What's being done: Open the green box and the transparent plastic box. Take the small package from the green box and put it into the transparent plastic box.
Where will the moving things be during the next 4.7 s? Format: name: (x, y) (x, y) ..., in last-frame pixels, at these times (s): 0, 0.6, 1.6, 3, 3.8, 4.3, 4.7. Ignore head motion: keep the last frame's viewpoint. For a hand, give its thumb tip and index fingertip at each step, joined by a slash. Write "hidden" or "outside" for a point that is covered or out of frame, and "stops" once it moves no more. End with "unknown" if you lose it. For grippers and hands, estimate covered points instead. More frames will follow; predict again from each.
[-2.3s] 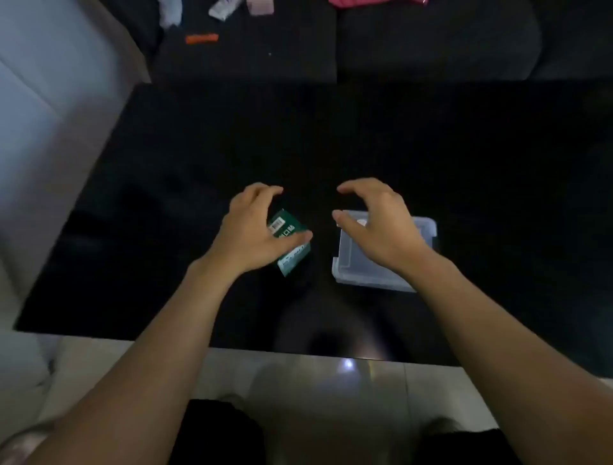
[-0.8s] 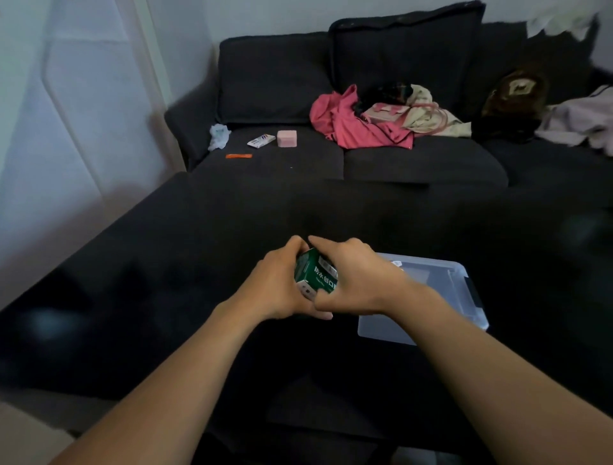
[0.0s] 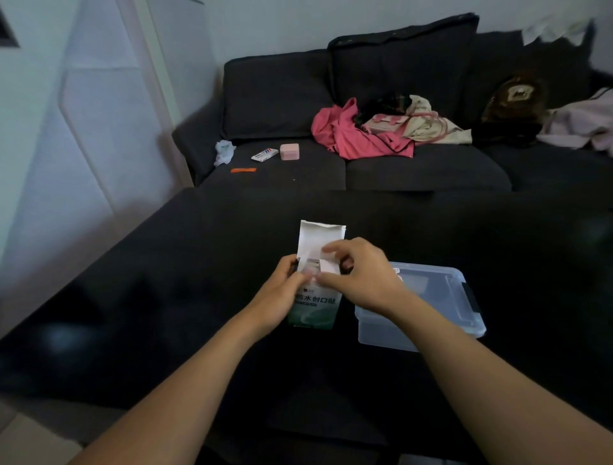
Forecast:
green and white bandage carton: (316, 295) (304, 293) (276, 276) (276, 276) (280, 293) stops
transparent plastic box: (420, 313) (420, 313) (362, 302) (364, 309) stops
transparent plastic lid with sticker: (424, 296) (424, 296) (362, 277) (449, 296) stops
left hand: (310, 271)/(313, 260) (278, 262)/(277, 252) (308, 278)/(310, 295) (252, 248)/(225, 248) (267, 271)/(273, 266) (266, 269)/(269, 264) (268, 267)/(268, 267)
right hand: (318, 272)/(323, 254) (336, 254)/(341, 244) (387, 262)/(403, 258) (302, 270)/(296, 261) (284, 271)/(284, 272) (283, 266)/(286, 266) (288, 262)/(287, 263)

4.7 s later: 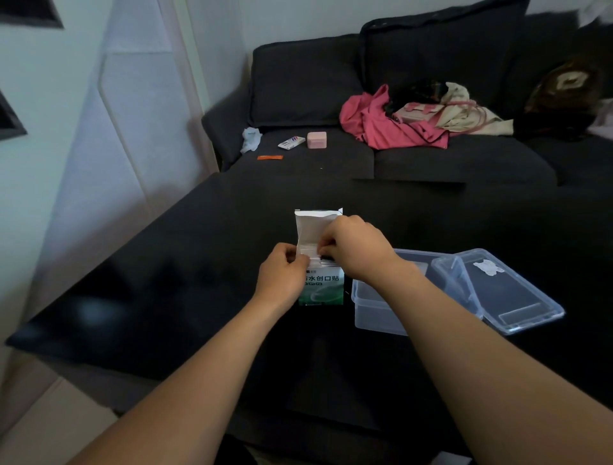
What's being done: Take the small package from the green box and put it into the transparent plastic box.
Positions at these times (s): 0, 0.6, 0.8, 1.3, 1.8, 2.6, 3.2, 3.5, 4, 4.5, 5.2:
green and white bandage carton: (321, 277) (321, 277) (321, 277) (325, 282) (334, 262) stops
bunch of wrapped bandages: hidden hidden hidden (318, 244) (324, 241) (360, 215) (365, 239) (371, 244) (361, 226) (361, 218) (383, 242)
left hand: (303, 252)/(302, 252) (305, 251)/(303, 252) (304, 253)/(304, 253) (307, 249)/(280, 226) (312, 238)/(308, 237) (308, 214)/(314, 224) (345, 221)/(376, 233) (358, 239)/(376, 237) (353, 241)/(364, 218) (363, 224)/(371, 216) (395, 265)/(376, 238)
right hand: (324, 247)/(321, 249) (320, 257)/(316, 255) (320, 255)/(319, 257) (321, 236)/(326, 234) (331, 217)/(332, 216) (378, 199)/(374, 190) (384, 211)/(381, 202) (389, 218)/(384, 213) (414, 197)/(410, 187) (374, 235)/(374, 241) (376, 249)/(370, 255)

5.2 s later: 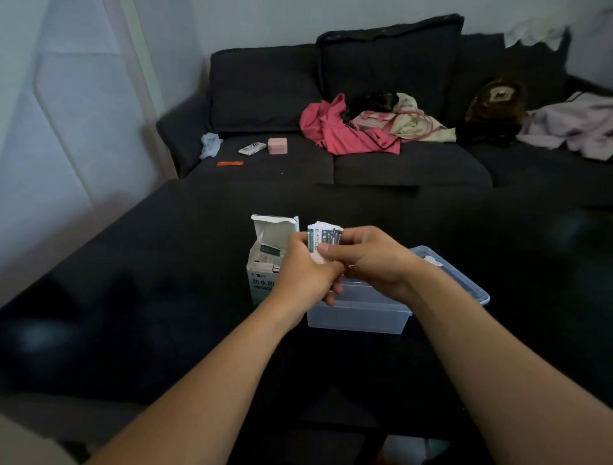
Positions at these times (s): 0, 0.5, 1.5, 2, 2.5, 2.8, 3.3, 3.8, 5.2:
green and white bandage carton: (267, 271) (267, 271) (267, 271) (265, 284) (264, 284) (266, 284) (268, 285) (264, 267) (264, 267)
bunch of wrapped bandages: (324, 244) (332, 293) (324, 302) stops
bunch of wrapped bandages: hidden hidden hidden (268, 253) (266, 258) (266, 260) (270, 243) (266, 225) (313, 255)
left hand: (340, 265)/(322, 240) (317, 297)/(308, 286) (325, 305)/(317, 272) (258, 257)/(249, 240) (252, 261)/(255, 251) (254, 260)/(255, 252) (258, 261)/(250, 249) (279, 213)/(278, 198) (332, 253)/(337, 256)
right hand: (320, 250)/(316, 256) (328, 292)/(338, 289) (324, 297)/(331, 285) (272, 253)/(273, 247) (267, 260)/(273, 255) (271, 265)/(274, 264) (271, 224)/(274, 231) (285, 237)/(283, 239) (321, 238)/(308, 233)

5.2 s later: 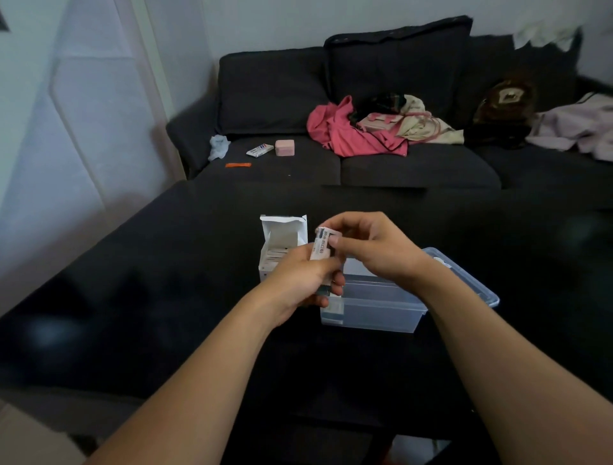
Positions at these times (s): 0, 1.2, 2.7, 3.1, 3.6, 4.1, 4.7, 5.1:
green and white bandage carton: (281, 257) (281, 257) (281, 257) (281, 257) (280, 282) (283, 282) stops
bunch of wrapped bandages: (324, 254) (371, 274) (353, 302) stops
bunch of wrapped bandages: hidden hidden hidden hidden hidden hidden (284, 263) (287, 247)
left hand: (342, 253)/(346, 256) (354, 289)/(341, 274) (338, 314)/(334, 275) (265, 257)/(255, 245) (269, 262)/(269, 268) (269, 262)/(270, 267) (268, 261)/(269, 266) (268, 261)/(263, 256)
right hand: (331, 237)/(318, 232) (377, 267)/(376, 269) (363, 285)/(368, 280) (280, 257)/(273, 252) (290, 259)/(288, 257) (287, 265)/(291, 264) (289, 262)/(288, 260) (292, 225)/(294, 226)

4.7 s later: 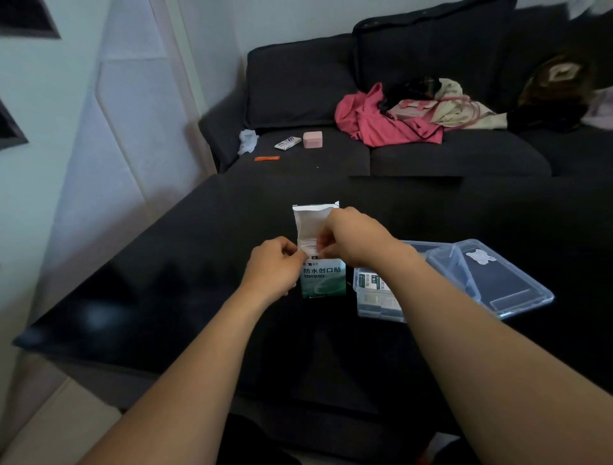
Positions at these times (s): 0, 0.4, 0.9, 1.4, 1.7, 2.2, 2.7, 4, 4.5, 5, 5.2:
green and white bandage carton: (323, 270) (321, 271) (340, 247) stops
bunch of wrapped bandages: (317, 253) (320, 237) (337, 218) (356, 231) (330, 223) (354, 246) (374, 246) (372, 234) (374, 246) (419, 269) (417, 286)
left hand: (301, 251)/(302, 257) (301, 251)/(296, 246) (329, 216)/(333, 220) (343, 220)/(356, 219) (330, 220)/(345, 220) (346, 225)/(359, 220) (385, 237)/(390, 240) (379, 255)/(375, 238) (386, 269)/(375, 240) (382, 304)/(381, 280) (380, 297)/(380, 292)
right hand: (322, 253)/(322, 250) (326, 215)/(328, 216) (349, 195)/(352, 198) (371, 231)/(367, 228) (389, 220)/(380, 213) (359, 242)/(358, 231) (372, 231)/(366, 216) (359, 244)/(361, 238) (368, 249)/(363, 250) (412, 265)/(412, 266) (411, 281)/(410, 277)

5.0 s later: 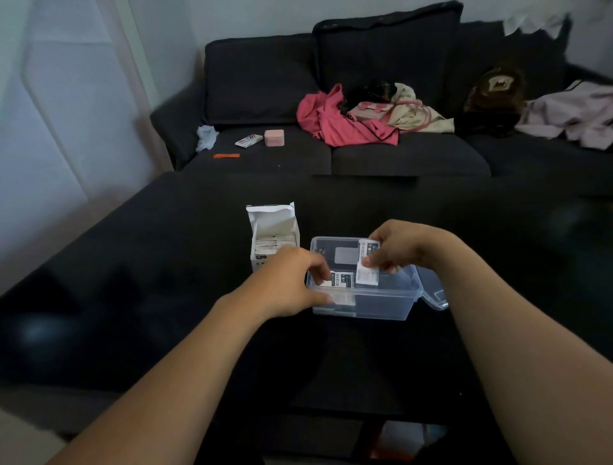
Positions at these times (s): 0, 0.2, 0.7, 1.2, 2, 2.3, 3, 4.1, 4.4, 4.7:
green and white bandage carton: (272, 248) (272, 248) (272, 248) (272, 248) (268, 270) (268, 271) (274, 270) (279, 271) stops
bunch of wrapped bandages: (368, 265) (367, 282) (368, 293) (366, 294) (352, 298) (342, 301) stops
bunch of wrapped bandages: hidden hidden hidden hidden hidden hidden (272, 254) (280, 250) (283, 242) (280, 222)
left hand: (333, 300)/(333, 277) (332, 294)/(331, 288) (334, 296)/(332, 291) (335, 296)/(333, 287) (259, 250)/(259, 252) (258, 249)/(257, 252) (260, 250)/(260, 252) (261, 220)/(259, 249) (271, 220)/(252, 214) (283, 220)/(274, 217)
right hand: (364, 261)/(364, 262) (364, 276)/(363, 273) (369, 285)/(364, 271) (370, 286)/(365, 274) (282, 243)/(274, 235) (282, 250)/(276, 250) (282, 253)/(277, 246) (273, 244)/(274, 242) (278, 224)/(276, 220) (284, 199)/(284, 198)

